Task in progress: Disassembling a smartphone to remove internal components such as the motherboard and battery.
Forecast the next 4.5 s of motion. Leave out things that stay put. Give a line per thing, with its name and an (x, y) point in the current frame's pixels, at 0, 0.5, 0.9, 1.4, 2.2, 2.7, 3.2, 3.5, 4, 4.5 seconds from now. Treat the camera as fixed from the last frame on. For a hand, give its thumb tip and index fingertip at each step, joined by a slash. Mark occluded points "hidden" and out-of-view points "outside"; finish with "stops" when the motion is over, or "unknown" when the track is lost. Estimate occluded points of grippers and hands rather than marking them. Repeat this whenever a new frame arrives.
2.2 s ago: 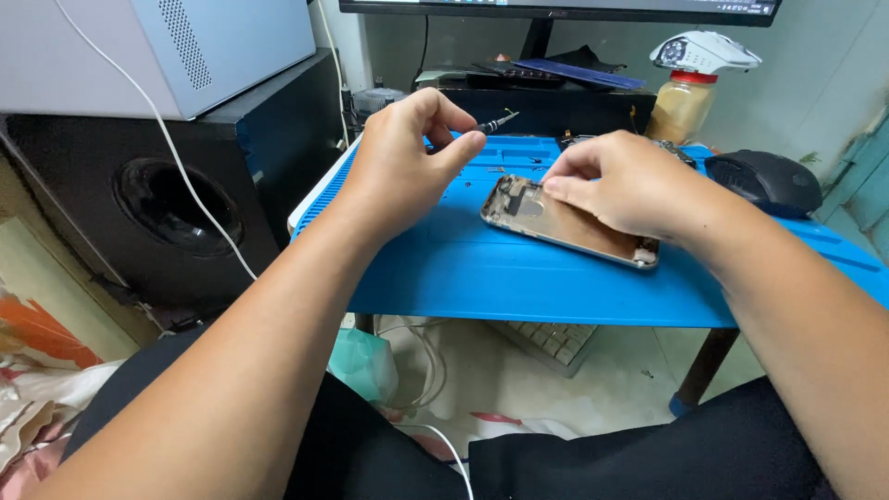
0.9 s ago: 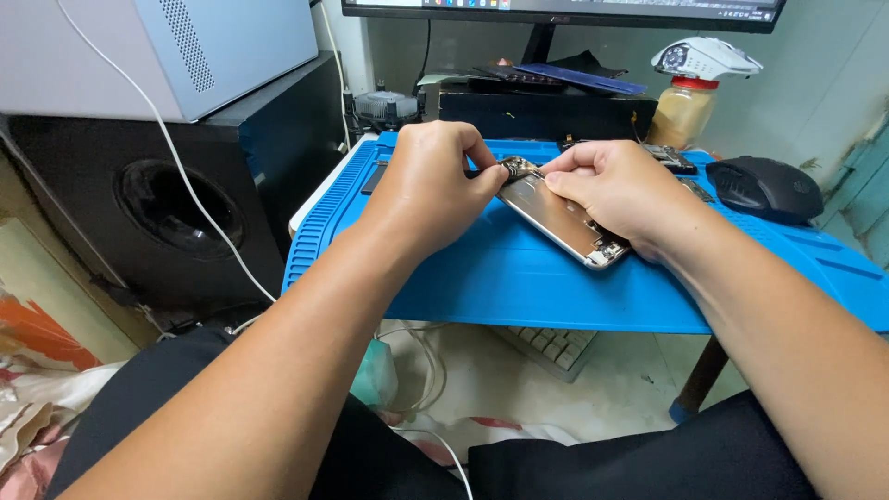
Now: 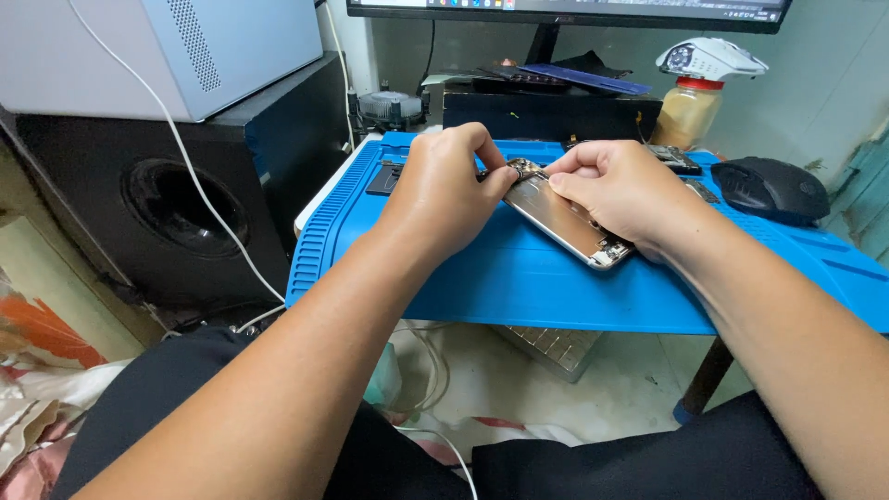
gold phone back housing: (565, 215) (567, 216) (567, 215) (566, 216) (564, 217) (562, 217) (596, 206) (596, 204) (587, 202) (573, 211)
left hand: (501, 165)/(497, 165) (506, 164)/(496, 163) (503, 175)/(494, 163) (495, 166)/(492, 159) (499, 172)/(490, 165) (497, 160)/(499, 161) (443, 190)/(474, 178) (450, 207)/(458, 198) (450, 140)/(436, 145) (513, 168)/(513, 164)
right hand: (560, 181)/(543, 182) (558, 182)/(541, 184) (557, 182)/(541, 185) (555, 183)/(541, 185) (557, 182)/(539, 187) (558, 182)/(541, 186) (586, 179)/(575, 181) (584, 180)/(572, 181) (577, 174)/(565, 171) (560, 184)/(540, 178)

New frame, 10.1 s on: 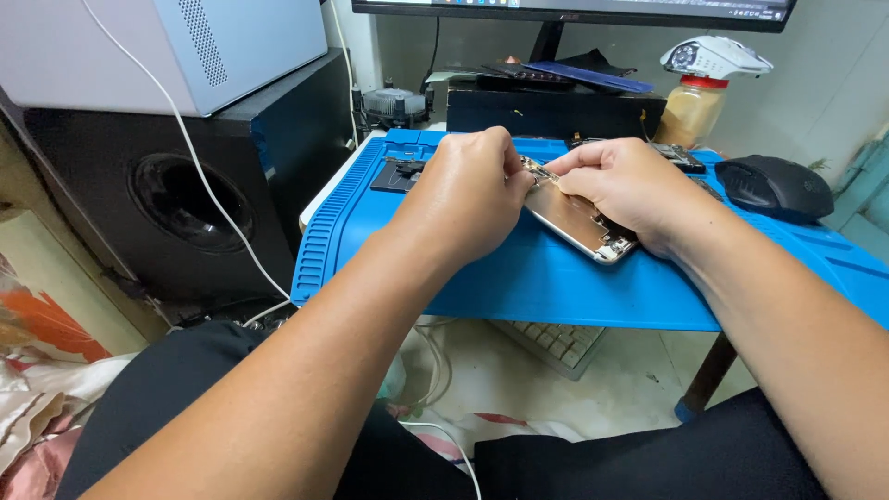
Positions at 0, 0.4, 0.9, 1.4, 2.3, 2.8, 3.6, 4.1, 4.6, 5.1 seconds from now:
black precision screwdriver: hidden hidden hidden hidden hidden hidden (443, 119) (408, 80) (370, 72) (368, 73)
gold phone back housing: (572, 212) (572, 212) (573, 212) (574, 213) (569, 210) (594, 224) (578, 222) stops
left hand: (514, 171)/(515, 172) (515, 171)/(516, 174) (513, 167)/(515, 173) (516, 171)/(512, 176) (501, 150)/(497, 153) (433, 202)/(461, 197) (445, 129)/(446, 129) (401, 89)/(413, 67) (367, 81)/(377, 52) (366, 86)/(381, 61)
right hand: (561, 182)/(538, 180) (562, 183)/(538, 180) (561, 183)/(538, 180) (560, 183)/(538, 181) (566, 183)/(543, 180) (577, 186)/(550, 192) (548, 195)/(539, 202) (543, 197)/(546, 202) (540, 196)/(541, 205) (536, 194)/(539, 205)

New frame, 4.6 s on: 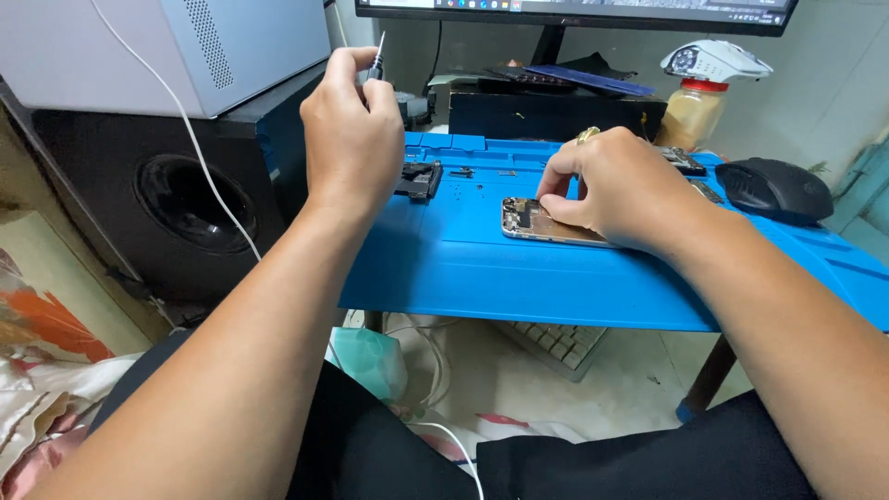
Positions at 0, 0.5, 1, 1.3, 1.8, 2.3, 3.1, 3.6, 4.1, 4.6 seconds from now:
black precision screwdriver: (375, 75) (373, 76) (362, 74) (368, 75) (414, 84) (397, 70) (482, 153) (486, 150) (484, 137) (491, 119)
gold phone back housing: (581, 225) (583, 224) (551, 229) (551, 229) (586, 226) (580, 196) (552, 136) (556, 142) (570, 138) (568, 124)
small black flex cable part: (528, 214) (528, 212) (466, 201) (405, 204) (393, 210) stops
left hand: (372, 84)/(382, 55) (371, 89)/(386, 64) (360, 84)/(371, 56) (363, 85)/(377, 58) (398, 90)/(430, 55) (430, 61)/(444, 112) (516, 155)/(516, 174) (522, 145)/(519, 171) (512, 142)/(510, 171) (536, 126)/(520, 158)
right hand: (543, 198)/(544, 207) (539, 196)/(542, 207) (486, 175)/(486, 184) (432, 173)/(434, 174) (580, 244)/(572, 195) (562, 222)/(563, 169) (575, 135)/(551, 127) (575, 148)/(557, 151) (575, 149)/(562, 144) (575, 99)/(539, 121)

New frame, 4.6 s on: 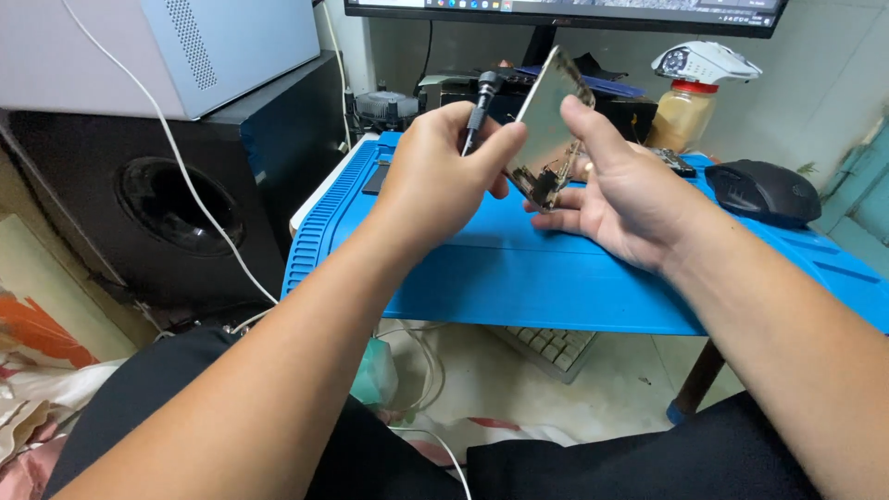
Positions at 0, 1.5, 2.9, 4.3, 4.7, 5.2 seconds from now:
black precision screwdriver: (476, 122) (491, 141) (493, 143) (404, 85) stops
gold phone back housing: (550, 129) (425, 135) (448, 143) stops
black phone frame with silver midplate: (664, 162) hidden (625, 157) (579, 218) stops
left hand: (522, 129)/(506, 161) (515, 148)/(521, 173) (520, 150)/(520, 181) (430, 81)/(448, 109) stops
right hand: (561, 102)/(526, 123) (482, 126)/(450, 116) (640, 171)/(623, 154) (590, 244)/(615, 202) (622, 178)/(619, 162) (625, 191)/(660, 179)

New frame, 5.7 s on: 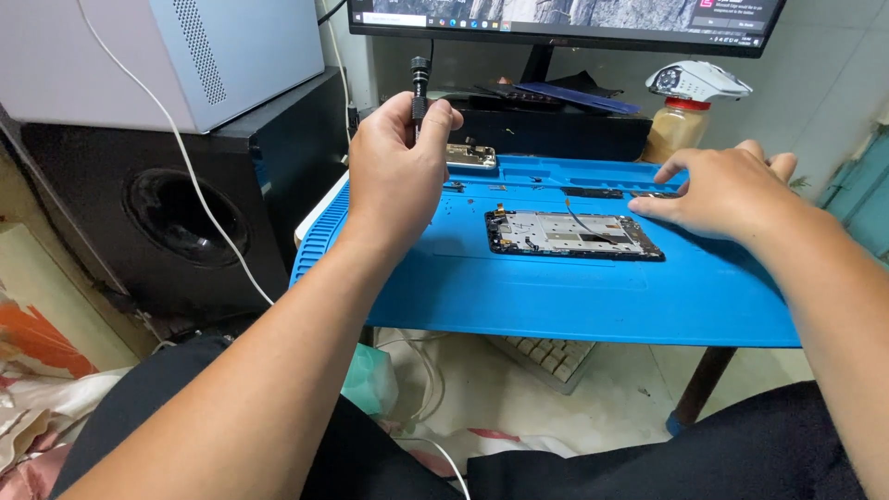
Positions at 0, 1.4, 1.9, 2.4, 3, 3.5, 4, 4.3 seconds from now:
black precision screwdriver: (418, 107) (465, 132) (456, 135) (453, 133) (455, 134) (473, 144) (472, 181) (471, 178)
phone motherboard: (663, 199) (535, 152) (513, 157) (516, 153) (529, 155) (525, 155) hidden hidden
left hand: (443, 103)/(460, 127) (502, 126)/(506, 155) (503, 133)/(500, 153) (501, 137)/(502, 150) (503, 139)/(492, 137) (519, 183)/(498, 137) (502, 201)/(471, 208) (501, 206)/(470, 208)
right hand: (624, 203)/(662, 187) (551, 190)/(544, 113) unknown

